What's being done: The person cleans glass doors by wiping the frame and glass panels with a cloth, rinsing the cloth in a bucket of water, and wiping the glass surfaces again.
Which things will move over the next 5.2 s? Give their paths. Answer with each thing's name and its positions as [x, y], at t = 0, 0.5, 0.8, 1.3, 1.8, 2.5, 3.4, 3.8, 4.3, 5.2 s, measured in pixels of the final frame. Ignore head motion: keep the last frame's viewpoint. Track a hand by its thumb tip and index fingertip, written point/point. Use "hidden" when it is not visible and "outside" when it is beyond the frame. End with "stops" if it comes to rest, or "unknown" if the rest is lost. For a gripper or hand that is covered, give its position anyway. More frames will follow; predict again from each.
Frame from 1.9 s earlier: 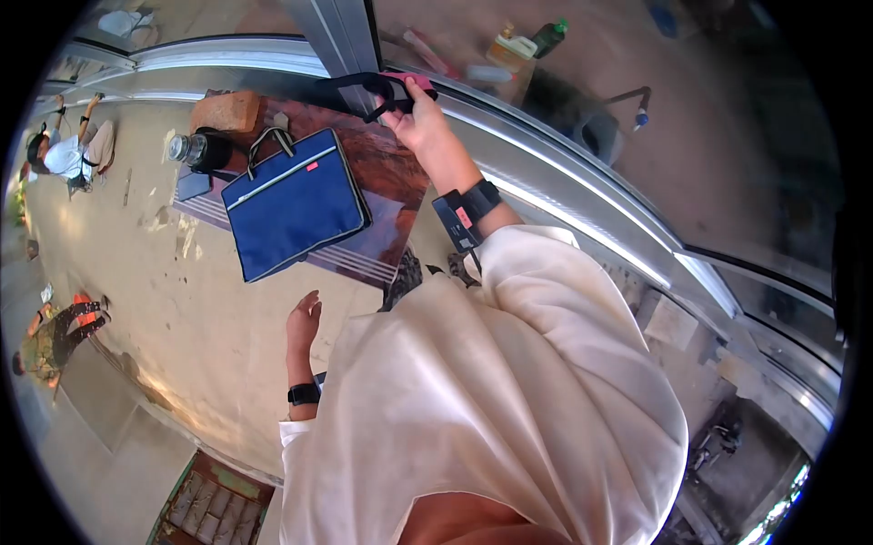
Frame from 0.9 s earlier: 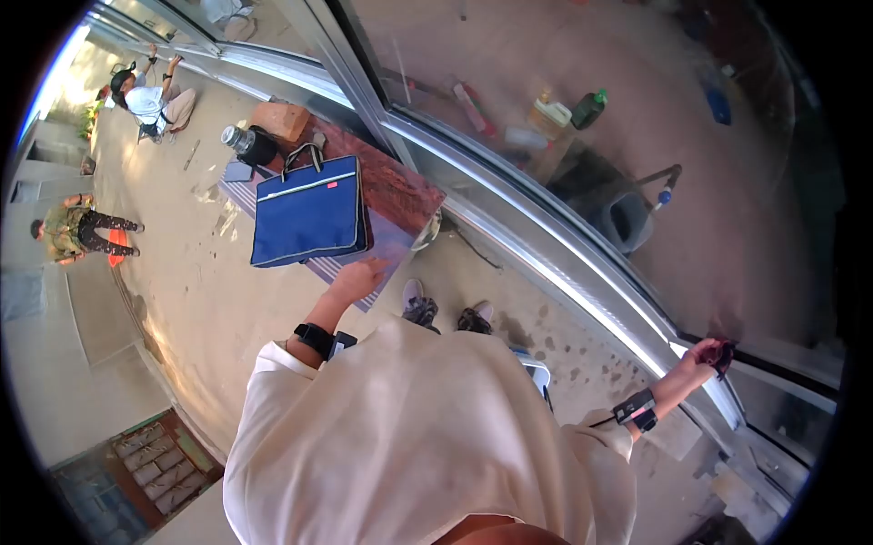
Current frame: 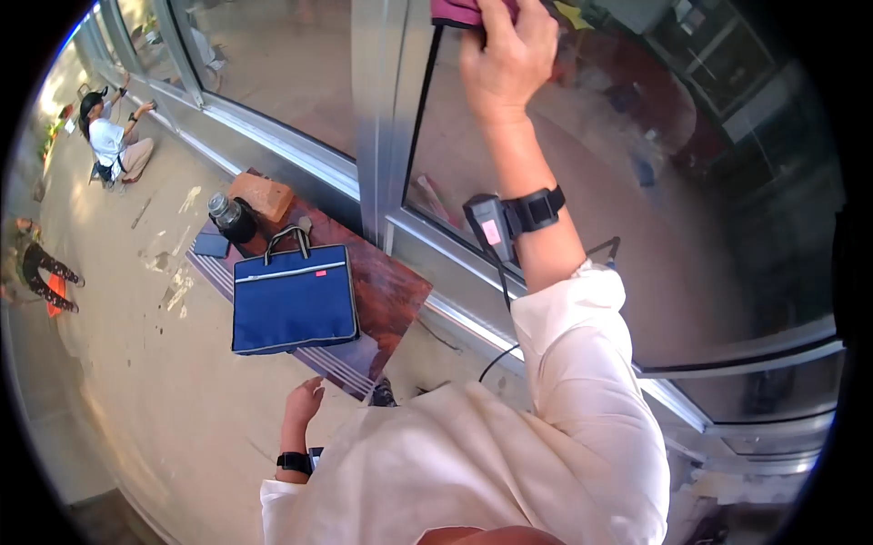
pink cloth with black trim: [464, 12] [629, 234] [748, 348] [770, 356] [745, 196] hidden outside hidden hidden [751, 193]
left hand: [322, 391]/[320, 382] [361, 361]/[360, 354] [421, 346]/[422, 340] [434, 343]/[435, 336] [387, 357]/[388, 349] [318, 393]/[319, 386] [330, 354]/[333, 348] [338, 328]/[342, 322] [339, 329]/[342, 324] [431, 327]/[434, 321]
right hand: [475, 24]/outside [617, 256]/[615, 247] [744, 355]/[763, 348] [762, 359]/[779, 357] [739, 188]/[757, 178] unknown

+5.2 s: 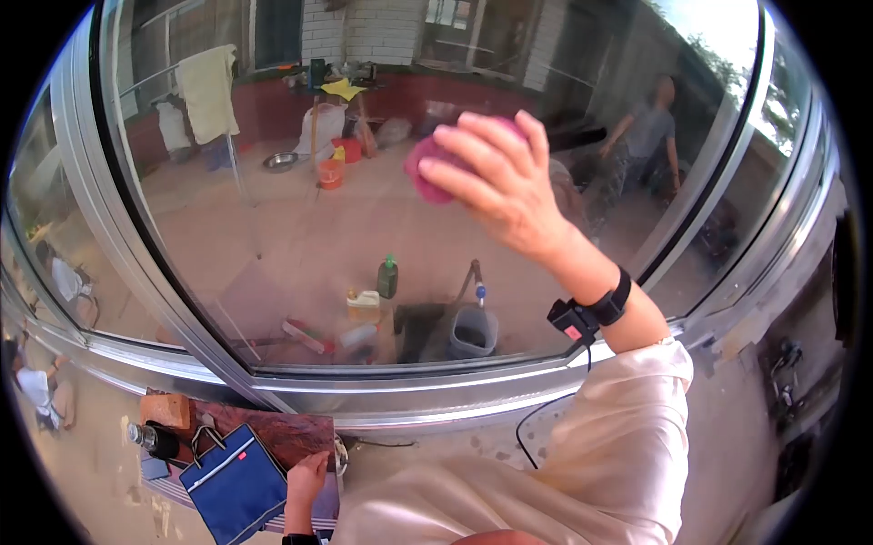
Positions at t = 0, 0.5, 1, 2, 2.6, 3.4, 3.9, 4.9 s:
pink cloth with black trim: [447, 163] [686, 24] [723, 48] [701, 135] [631, 284] [688, 235] [570, 354] [618, 308]
left hand: [325, 461]/[326, 454] [354, 449]/[355, 443] [361, 448]/[361, 442] [357, 451]/[357, 444] [376, 444]/[377, 438] [397, 448]/[398, 443] [371, 456]/[374, 450] [357, 471]/[360, 464]
right hand: [468, 185]/[432, 166] [685, 34]/[691, 6] [721, 50]/[729, 33] [690, 145]/[706, 131] [625, 297]/[634, 278] [679, 244]/[693, 232] [566, 359]/[580, 348] [611, 308]/[622, 312]

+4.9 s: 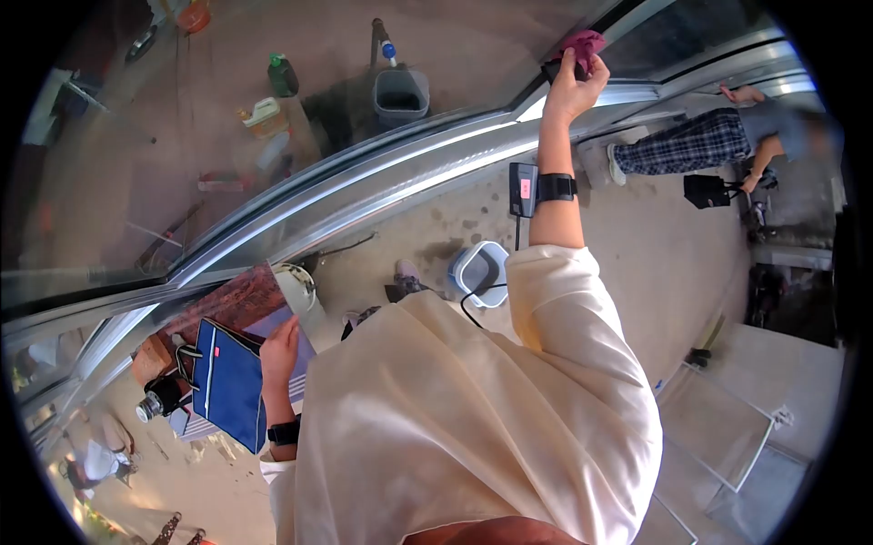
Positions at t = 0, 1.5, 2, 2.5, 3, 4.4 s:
pink cloth with black trim: [580, 50] [574, 50] [476, 129] [399, 154] [217, 261] [293, 256]
left hand: [295, 329]/[295, 319] [306, 327]/[305, 317] [306, 338]/[306, 327] [286, 381]/[283, 369] [266, 410]/[259, 400] [305, 300]/[275, 276]
right hand: [569, 49]/[588, 57] [563, 53]/[586, 44] [474, 129]/[485, 123] [398, 147]/[414, 136] [211, 262]/[223, 238] [289, 264]/[295, 250]

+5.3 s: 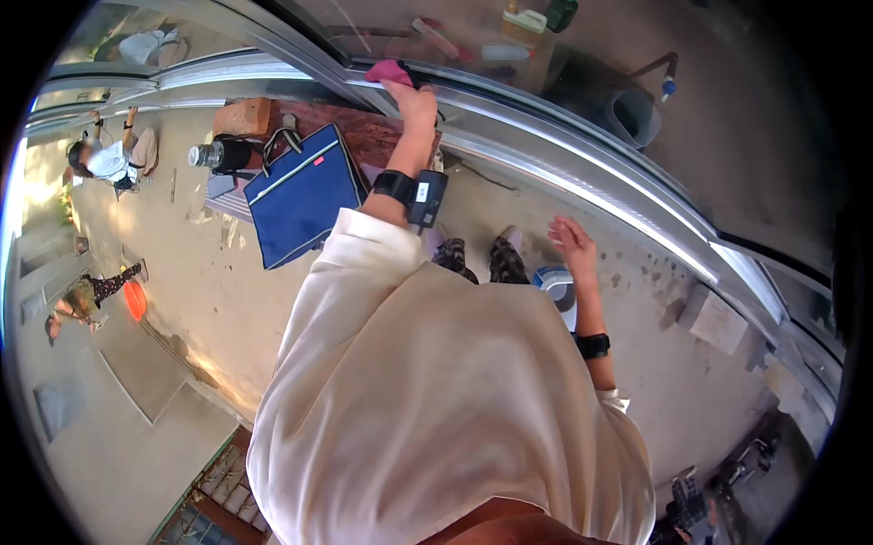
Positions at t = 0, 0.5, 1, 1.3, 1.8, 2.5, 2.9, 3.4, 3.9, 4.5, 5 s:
pink cloth with black trim: [389, 74] [389, 81] [653, 202] [681, 278] [756, 261] [709, 265] [673, 232] [614, 182] [501, 187] [320, 127] [297, 70]
left hand: [427, 87]/[384, 78] [424, 89]/[417, 74] [659, 196]/[659, 190] [664, 286]/[676, 266] [514, 209]/[531, 191] [425, 222]/[433, 200] [411, 230]/[418, 207] [414, 222]/[424, 201] [482, 203]/[474, 184] [304, 123]/[304, 112] [300, 59]/[294, 53]
right hand: [563, 226]/[558, 219] [572, 241]/[566, 235] [636, 266]/[629, 254] [686, 285]/[678, 263] [765, 271]/[759, 264] [717, 267]/[718, 275] [683, 234]/[685, 235] [619, 183]/[639, 189] [503, 194]/[520, 168] [504, 188]/[503, 177] [541, 202]/[538, 195]

